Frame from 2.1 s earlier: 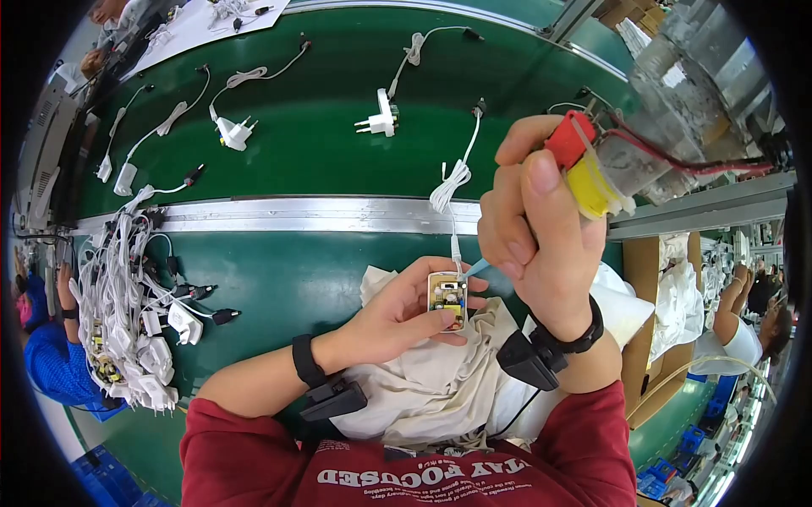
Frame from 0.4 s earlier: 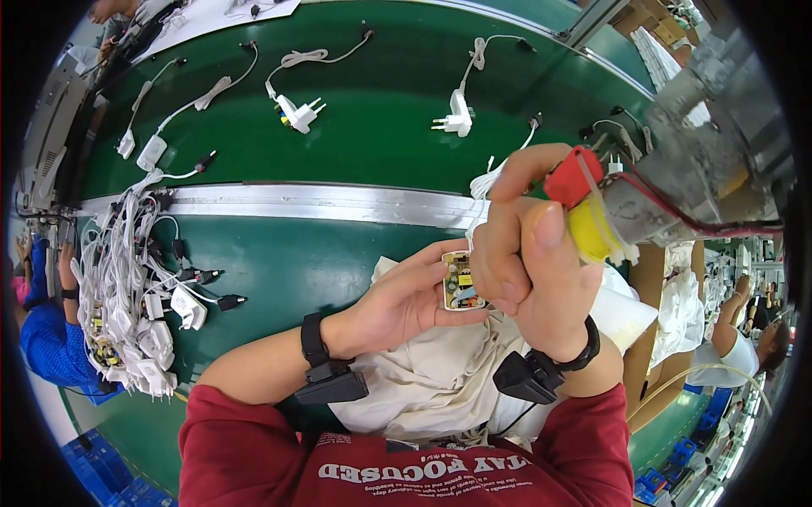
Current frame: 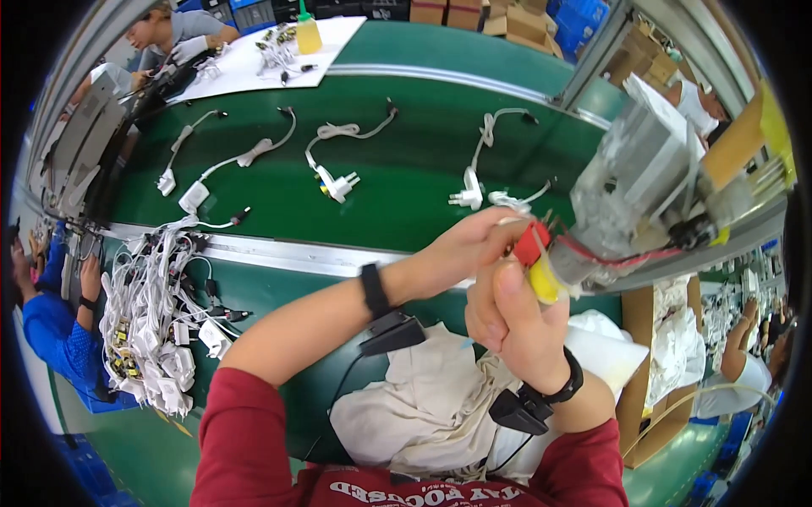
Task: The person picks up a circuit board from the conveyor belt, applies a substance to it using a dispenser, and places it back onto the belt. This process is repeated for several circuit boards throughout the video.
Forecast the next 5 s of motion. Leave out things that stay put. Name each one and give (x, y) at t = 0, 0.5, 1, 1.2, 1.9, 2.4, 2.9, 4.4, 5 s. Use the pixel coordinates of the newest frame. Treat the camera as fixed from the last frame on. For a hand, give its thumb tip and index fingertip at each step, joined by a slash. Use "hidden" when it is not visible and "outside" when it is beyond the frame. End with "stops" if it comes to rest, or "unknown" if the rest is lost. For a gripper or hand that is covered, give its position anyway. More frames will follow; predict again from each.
glue dispenser with red switch and blue tip: (548, 274) (556, 270) (551, 272) (548, 273) (552, 240) (507, 248) (463, 265) (395, 273) (440, 284)
white adapter with circuit board: (469, 191) (469, 191) (462, 242) (458, 265) (441, 349) (404, 345) (370, 322) (352, 316) hidden
left hand: (519, 245)/(535, 217) (552, 226)/(549, 211) (497, 198)/(483, 175) (476, 194)/(465, 179) (451, 357)/(468, 321) (414, 361)/(436, 318) (379, 325)/(401, 292) (365, 302)/(401, 282) (493, 228)/(495, 204)

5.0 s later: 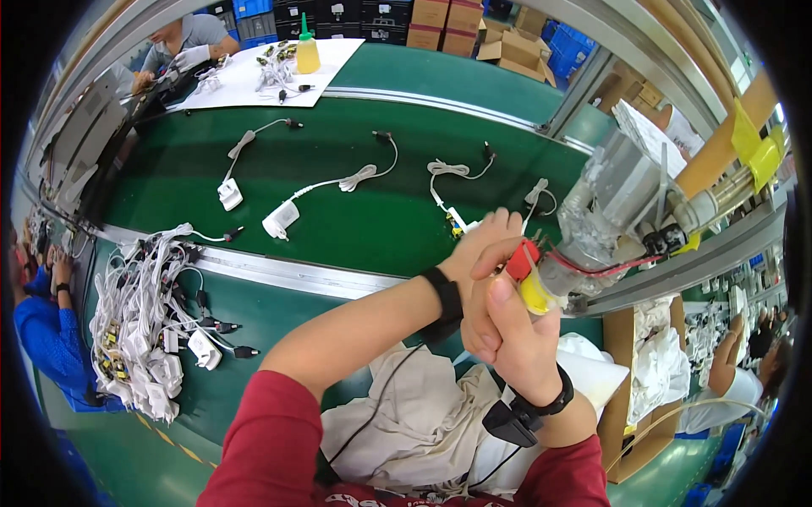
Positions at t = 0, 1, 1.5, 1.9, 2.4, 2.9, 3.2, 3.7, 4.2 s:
glue dispenser with red switch and blue tip: (540, 288) (525, 279) (508, 262) (488, 264) (459, 271) (440, 263) (425, 273) (424, 268) (447, 283)
white adapter with circuit board: (459, 224) (414, 276) (398, 349) (377, 340) (351, 328) (333, 321) (328, 320) (333, 324) hidden
left hand: (516, 255)/(516, 236) (432, 287)/(427, 260) (429, 372)/(446, 338) unknown
right hand: (498, 273)/(482, 274) (479, 261)/(467, 264) (458, 248)/(457, 249) (441, 242)/(438, 250) (405, 256)/(406, 253) (388, 244)/(393, 258) (377, 250)/(383, 260) (379, 261)/(379, 255) (397, 264)/(390, 256)

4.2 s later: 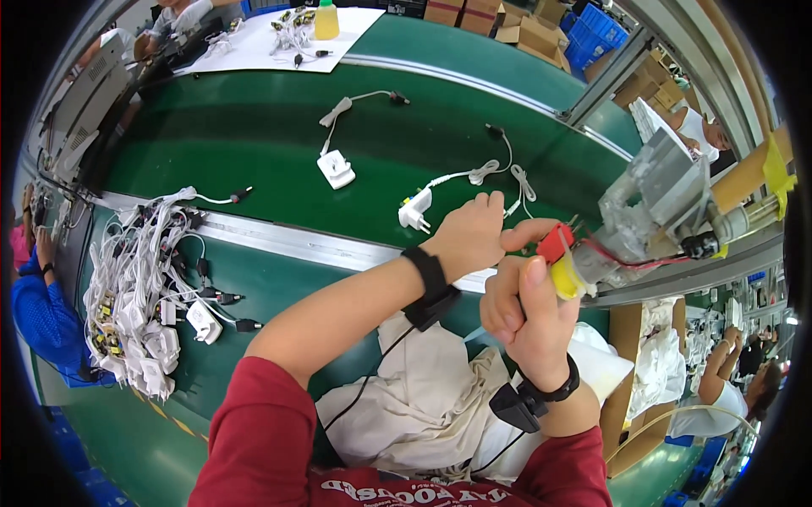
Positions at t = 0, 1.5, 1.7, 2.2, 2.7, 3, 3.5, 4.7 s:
glue dispenser with red switch and blue tip: (571, 273) (558, 258) (552, 256) (551, 252) (541, 265) (547, 261) (535, 271) (552, 262)
white adapter with circuit board: (415, 209) (442, 313) (434, 309) (424, 301) (410, 280) (415, 278) (415, 278) hidden
left hand: (497, 244)/(497, 213) (450, 350)/(472, 318) (447, 348)/(469, 315) (440, 338)/(462, 309) (429, 313)/(450, 288) (429, 309)/(451, 287) (430, 298)/(460, 290) (506, 213)/(498, 185)
right hand: (540, 253)/(510, 242) (522, 233)/(503, 231) (516, 233)/(502, 236) (525, 216)/(496, 222) (511, 241)/(495, 245) (513, 240)/(495, 243) (507, 252)/(486, 252) (517, 241)/(494, 235)

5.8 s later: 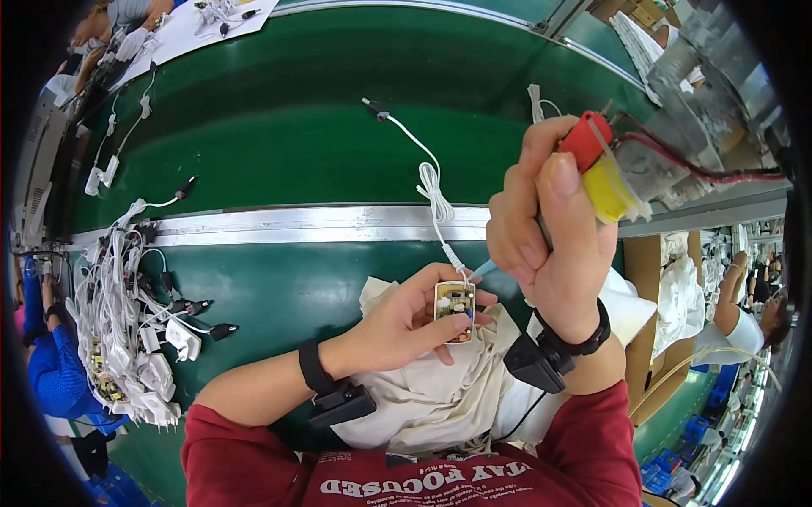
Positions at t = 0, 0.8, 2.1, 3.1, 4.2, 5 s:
glue dispenser with red switch and blue tip: (610, 186) (618, 198) (594, 238) (609, 211) stops
white adapter with circuit board: (454, 312) (442, 297) (436, 282) (488, 157) stops
left hand: (464, 318)/(478, 277) (456, 307)/(469, 268) (438, 270)/(467, 244) (365, 229)/(343, 175) unknown
right hand: (563, 146)/(524, 156) (574, 150)/(516, 153) (532, 231)/(497, 217) (577, 178)/(518, 173) (574, 178)/(526, 186) (563, 199)/(523, 189)

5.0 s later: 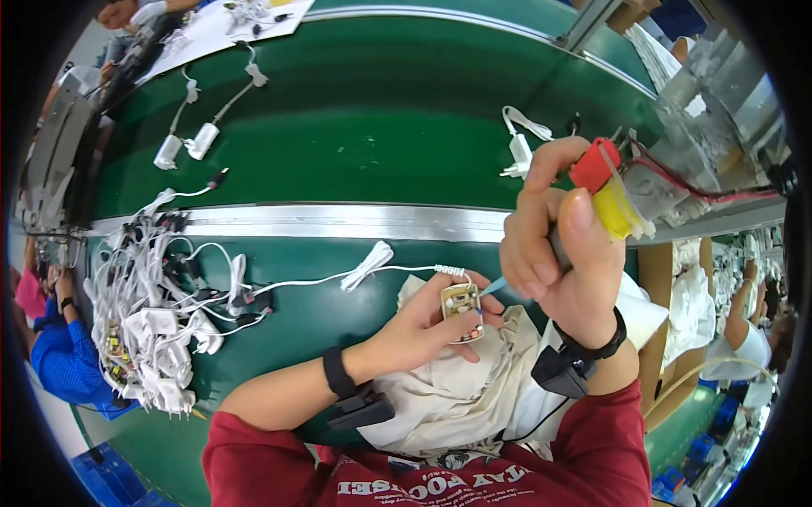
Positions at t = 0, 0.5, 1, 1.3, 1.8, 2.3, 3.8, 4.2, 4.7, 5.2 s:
glue dispenser with red switch and blue tip: (619, 207) (600, 200) (595, 206) (585, 206) (567, 210) (571, 188) (574, 210) (605, 164) (597, 177) (596, 192)
white adapter with circuit board: (462, 312) (465, 315) (449, 287) (447, 285) (453, 279) (452, 274) (483, 141) stops
white adapter with circuit board: (203, 141) (203, 141) (203, 141) (203, 141) (203, 141) (203, 141) (379, 151) (468, 294) (469, 298) (457, 279)
left hand: (476, 313)/(485, 282) (478, 324)/(492, 284) (456, 284)/(469, 259) (455, 282)/(468, 257) (439, 258)/(472, 249) (439, 253)/(472, 245) (369, 147)/(373, 148) (473, 299)/(484, 261) (478, 313)/(493, 267) (462, 282)/(475, 247)
right hand: (570, 190)/(536, 182) (568, 180)/(537, 189) (556, 192)/(536, 196) (549, 198)/(527, 197) (541, 209)/(509, 198) (549, 186)/(505, 173) (520, 195)/(493, 189) (560, 135)/(522, 143) (563, 147)/(529, 161) (561, 174)/(525, 175)

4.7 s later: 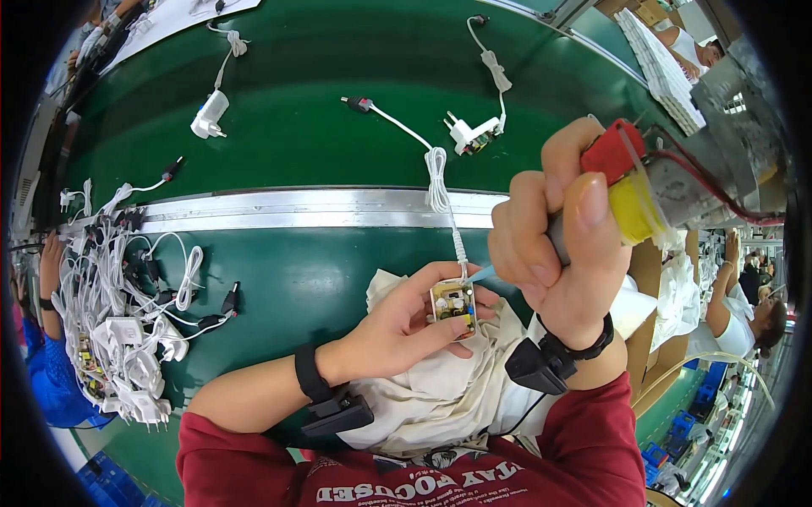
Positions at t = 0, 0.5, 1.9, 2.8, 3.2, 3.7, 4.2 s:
glue dispenser with red switch and blue tip: (637, 207) (643, 236) (637, 241) (583, 230) (570, 230) (575, 227) (569, 219)
white adapter with circuit board: (453, 308) (439, 286) (450, 277) (521, 125) stops
white adapter with circuit board: (211, 114) (211, 114) (211, 114) (211, 114) (211, 114) (211, 114) (360, 97)
left hand: (462, 324)/(480, 271) (446, 289)/(461, 247) (439, 266)/(467, 232) unknown
right hand: (605, 164)/(545, 166) (607, 211)/(542, 189) (608, 236)/(512, 176) (533, 204)/(499, 175) (504, 216)/(467, 190) (501, 208)/(472, 191) (503, 198)/(468, 187)

